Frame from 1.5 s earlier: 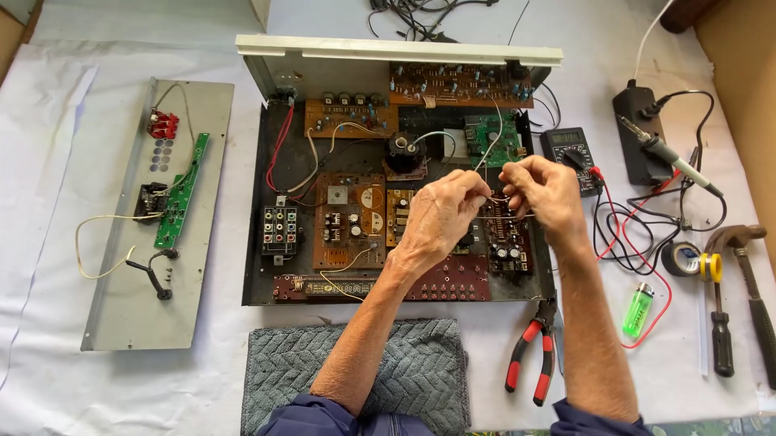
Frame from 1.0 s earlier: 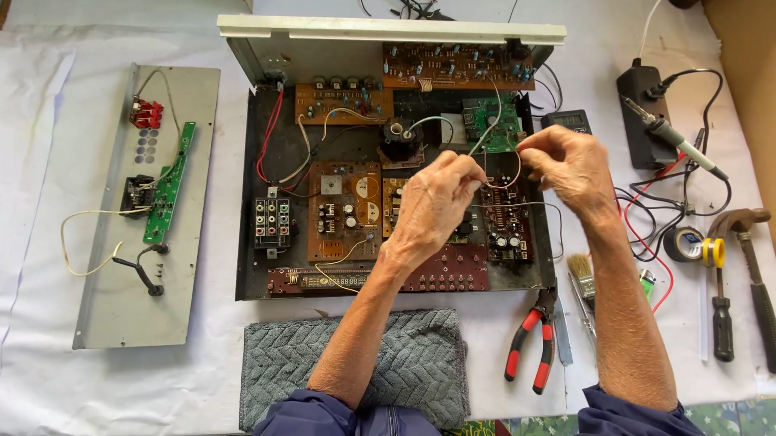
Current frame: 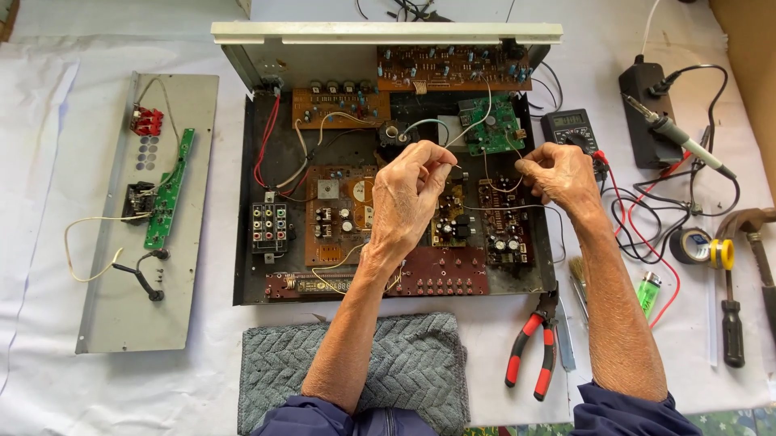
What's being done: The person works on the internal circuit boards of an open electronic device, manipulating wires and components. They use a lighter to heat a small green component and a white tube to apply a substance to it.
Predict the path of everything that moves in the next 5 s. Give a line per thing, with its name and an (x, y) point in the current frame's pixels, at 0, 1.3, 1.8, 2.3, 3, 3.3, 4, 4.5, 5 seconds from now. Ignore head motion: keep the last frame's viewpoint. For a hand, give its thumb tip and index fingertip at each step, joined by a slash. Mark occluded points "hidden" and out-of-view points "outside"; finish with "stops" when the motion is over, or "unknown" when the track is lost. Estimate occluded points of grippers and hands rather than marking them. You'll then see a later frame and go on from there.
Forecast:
thin orange wire: (508, 190) (486, 190) (486, 190) (486, 190) (486, 190) (484, 198) (490, 187) (502, 161) (499, 174)
left hand: (448, 164)/(453, 165) (453, 170)/(457, 169) (436, 155)/(442, 154) (442, 161)/(449, 159) (469, 181)/(473, 180) (476, 182)/(477, 186) (475, 187)/(473, 187) (475, 192)/(477, 189) (480, 188)/(475, 182)
right hand: (520, 167)/(522, 168) (507, 154)/(498, 126) (500, 143)/(494, 118) (502, 148)/(499, 130) (529, 159)/(519, 141) (498, 193)/(495, 177) (502, 189)/(503, 174) (484, 188)/(490, 190) (486, 188)/(488, 186)

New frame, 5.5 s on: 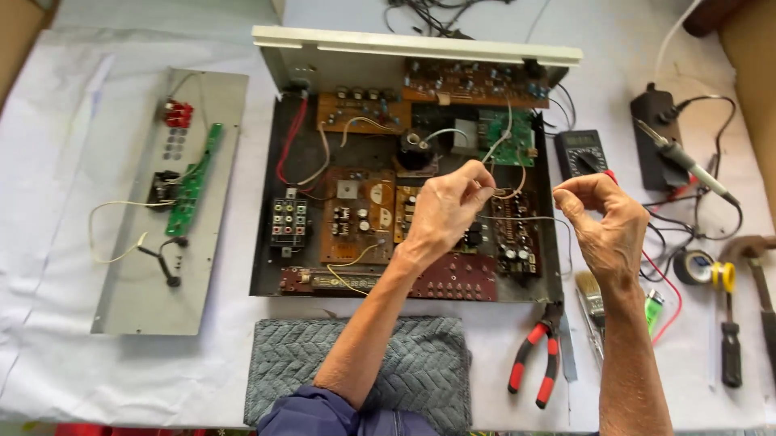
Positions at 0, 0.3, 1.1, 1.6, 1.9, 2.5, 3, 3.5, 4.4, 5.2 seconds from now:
thin orange wire: (514, 193) (514, 193) (514, 193) (514, 193) (514, 193) (514, 193) (514, 193) (510, 200) (526, 201) (545, 186)
thin grey wire: (540, 218) (536, 218) (522, 236) (528, 235) (521, 245) (474, 272) (503, 295) stops
left hand: (492, 191)/(489, 189) (487, 193)/(487, 194) (486, 191)/(486, 193) (485, 191)/(487, 193) (482, 191)/(485, 195) (483, 190)/(485, 191) (482, 187)/(483, 187) (482, 180)/(482, 180) (474, 175)/(475, 174) (471, 170)/(473, 172)
right hand: (556, 191)/(559, 194) (553, 218)/(554, 213) (547, 255)/(540, 248) (578, 258)/(556, 245) (559, 274)/(553, 261) (477, 306)/(473, 296) (532, 208)/(537, 218) (517, 173)/(523, 176) (522, 145)/(528, 145) (535, 133)/(540, 134)

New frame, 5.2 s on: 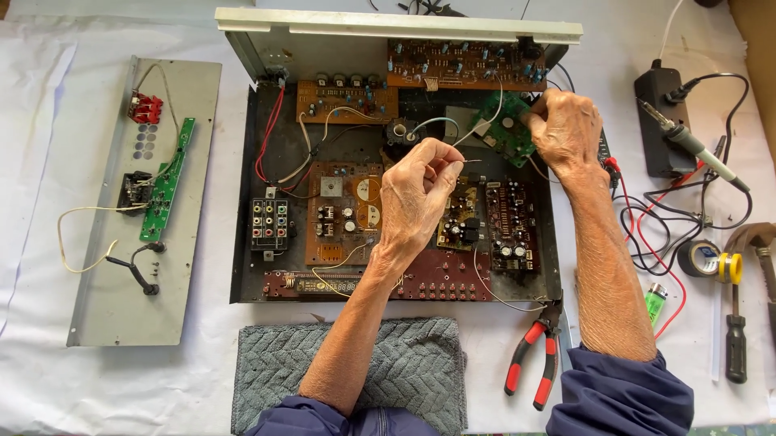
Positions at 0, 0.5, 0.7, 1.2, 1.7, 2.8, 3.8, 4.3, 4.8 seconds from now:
small square green circuit board: (508, 128) (492, 127) (489, 127) (499, 127) stops
grey-white sheathed cable: (485, 124) (487, 124) (486, 122) (485, 122) (490, 130) (484, 132) (493, 138) (497, 127) hidden
thin orange wire: (542, 173) (549, 164) (552, 160) (559, 150) stops
left hand: (459, 162)/(461, 164) (461, 162)/(463, 165) (460, 161)/(461, 163) (459, 167)/(462, 169) (468, 178)/(471, 178) (467, 193)/(465, 188) (483, 190)/(484, 191) (485, 176)/(482, 187) (472, 177)/(474, 183)
right hand: (531, 116)/(536, 117) (511, 115)/(521, 114) (504, 117)/(516, 117) (584, 124)/(594, 121) (549, 173)/(552, 168) (529, 215)/(542, 201) (536, 206)/(545, 211) unknown

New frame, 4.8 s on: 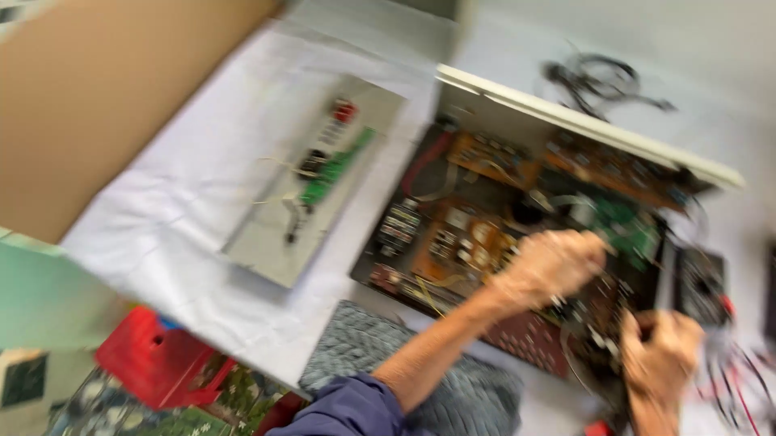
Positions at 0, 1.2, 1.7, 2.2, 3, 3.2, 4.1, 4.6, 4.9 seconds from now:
grey-white sheathed cable: hidden hidden (633, 223) (639, 230) (633, 232) (632, 230) (648, 232) (644, 235) (636, 235)
left hand: (593, 258)/(590, 264) (620, 270)/(617, 273) (606, 274)/(601, 270) (607, 279)/(602, 281) (596, 283)/(594, 286) (596, 283)/(592, 286) (621, 269)/(622, 267) (620, 258)/(628, 259) (575, 255)/(586, 257)
right hand: (629, 314)/(639, 323) (608, 270)/(609, 274) (624, 314)/(636, 323) (629, 315)/(641, 326) (638, 315)/(645, 328) (640, 314)/(647, 326) (652, 287)/(659, 285) (631, 277)/(630, 278) (625, 279)/(625, 281)

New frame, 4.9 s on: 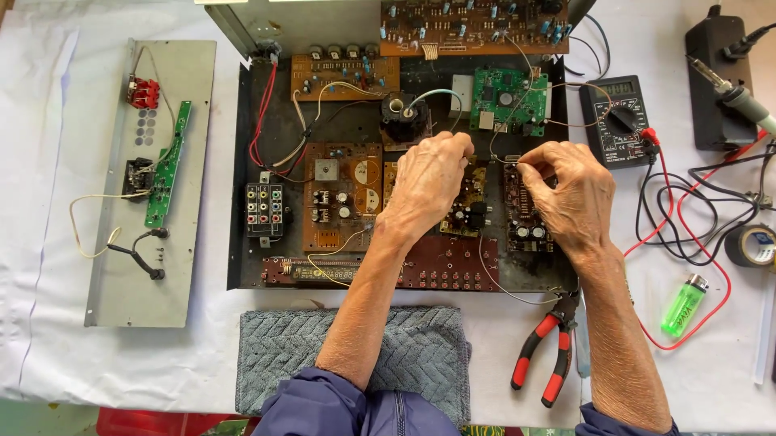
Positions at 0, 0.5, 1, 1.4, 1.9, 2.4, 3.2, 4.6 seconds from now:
grey-white sheathed cable: (515, 107) (521, 108) (518, 106) (518, 102) (513, 99) (519, 77) stops
left hand: (460, 158)/(473, 155) (463, 177)/(464, 169) (481, 160)/(484, 153) (509, 162)/(506, 162) (501, 177)/(493, 177) (489, 177)/(488, 175) (484, 173)/(482, 171) (499, 177)/(504, 164)
right hand: (521, 163)/(521, 166) (534, 171)/(535, 172) (529, 179)/(529, 178) (528, 174)/(533, 170) (548, 171)/(550, 160) (548, 177)/(545, 170) (694, 261)/(693, 256) outside

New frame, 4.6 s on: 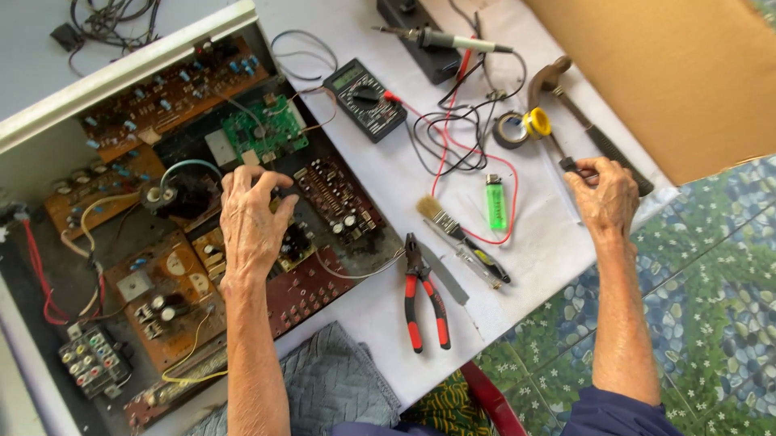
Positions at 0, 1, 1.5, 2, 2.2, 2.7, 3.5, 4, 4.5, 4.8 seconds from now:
green lighter: (496, 202) (496, 202) (496, 202) (508, 215) (517, 228) (520, 203) (260, 195) (190, 206) (208, 199) (210, 192)
short white glue stick: hidden hidden hidden (524, 195) (540, 213) (551, 184) (300, 150) (300, 165) (307, 167) (325, 153)
left hand: (292, 200)/(287, 188) (258, 170)/(258, 170) (230, 170)/(232, 170) (191, 177)/(193, 173) (282, 185)/(282, 182) (159, 192)/(166, 181) (302, 206)/(283, 154) (232, 190)/(255, 176) (258, 189)/(256, 178) (248, 183)/(253, 144)
right hand: (570, 177)/(578, 167) (476, 222)/(480, 219) (516, 187)/(518, 178) (501, 201)/(523, 206) (514, 206)/(530, 206) (522, 182)/(539, 190) (306, 170)/(296, 161) (324, 182)/(301, 153) (320, 176)/(321, 161) (331, 171)/(334, 153)

